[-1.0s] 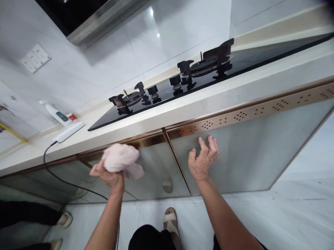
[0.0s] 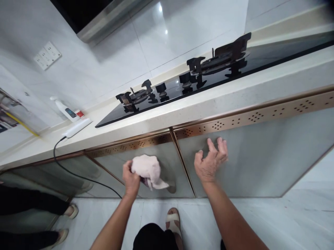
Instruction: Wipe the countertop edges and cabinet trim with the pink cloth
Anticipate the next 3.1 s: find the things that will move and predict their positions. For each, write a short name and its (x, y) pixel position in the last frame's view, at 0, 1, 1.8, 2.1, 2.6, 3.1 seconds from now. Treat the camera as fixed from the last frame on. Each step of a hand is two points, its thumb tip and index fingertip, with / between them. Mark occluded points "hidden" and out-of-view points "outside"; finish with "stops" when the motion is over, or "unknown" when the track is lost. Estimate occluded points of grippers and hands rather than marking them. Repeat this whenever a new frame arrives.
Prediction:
pink cloth: (147, 170) (131, 158) (153, 166) (162, 168) (149, 152) (104, 158)
left hand: (137, 169)/(131, 162) (141, 159)/(124, 153) unknown

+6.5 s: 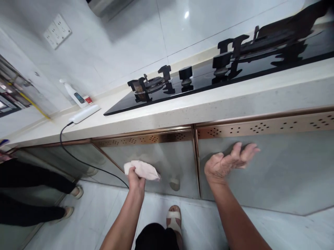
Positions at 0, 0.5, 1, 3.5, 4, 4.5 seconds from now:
pink cloth: (142, 170) (177, 162) (159, 157) (143, 171) (202, 178) (235, 102)
left hand: (135, 166)/(133, 163) (180, 172)/(175, 159) (166, 165)/(154, 157) unknown
right hand: (220, 155)/(239, 143) (219, 155)/(237, 143) (219, 155)/(238, 143) (134, 182)/(127, 184) (196, 185)/(188, 184) (242, 73)/(258, 33)

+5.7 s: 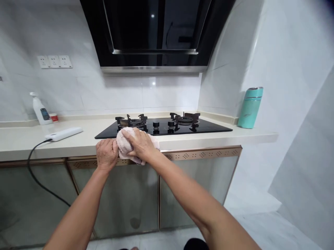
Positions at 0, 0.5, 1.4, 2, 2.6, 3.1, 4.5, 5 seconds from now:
pink cloth: (130, 144) (193, 141) (151, 145) (164, 144) (216, 141) (131, 145) (146, 147) (144, 150)
left hand: (115, 142)/(118, 143) (116, 142)/(119, 142) (117, 141)/(119, 145) (116, 144)/(119, 143) (117, 142)/(120, 143) (116, 142)/(118, 144) (147, 144)/(138, 133) (148, 152)/(140, 137)
right hand: (129, 153)/(123, 131) (191, 147)/(195, 126) (149, 153)/(147, 131) (162, 151)/(163, 131) (208, 142)/(216, 125) (125, 153)/(127, 131) (182, 140)/(182, 142) unknown

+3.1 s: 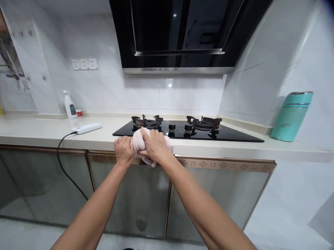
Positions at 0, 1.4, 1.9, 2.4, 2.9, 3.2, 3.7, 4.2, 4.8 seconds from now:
pink cloth: (146, 144) (161, 148) (159, 151) (179, 151) (171, 149) (136, 147) (96, 144) (102, 142) (182, 145)
left hand: (133, 140)/(134, 142) (163, 145)/(154, 132) (164, 153)/(156, 137) (187, 159)/(181, 139) (172, 158)/(175, 139) (138, 154)/(138, 137) (94, 150)/(94, 133) (101, 148)/(100, 133) (179, 155)/(189, 140)
right hand: (140, 151)/(143, 130) (201, 145)/(200, 147) unknown

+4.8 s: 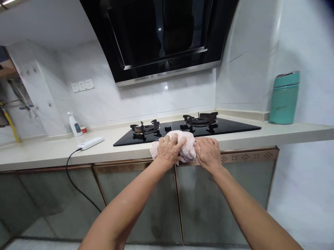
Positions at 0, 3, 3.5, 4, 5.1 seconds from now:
pink cloth: (178, 146) (102, 151) (139, 150) (173, 144) (116, 151)
left hand: (178, 156)/(184, 139) (104, 151)/(104, 150) (141, 163)/(141, 148) (181, 158)/(182, 143) (119, 163)/(112, 150)

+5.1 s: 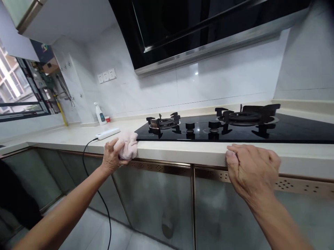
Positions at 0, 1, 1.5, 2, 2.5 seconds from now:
pink cloth: (126, 146) (204, 157) (200, 153) outside outside
left hand: (128, 158)/(122, 144) (202, 171)/(196, 127) (164, 154)/(162, 139) (165, 149)/(161, 141) (166, 149)/(162, 141)
right hand: (229, 154)/(227, 150) (190, 154)/(192, 133) (198, 151)/(204, 140) outside outside

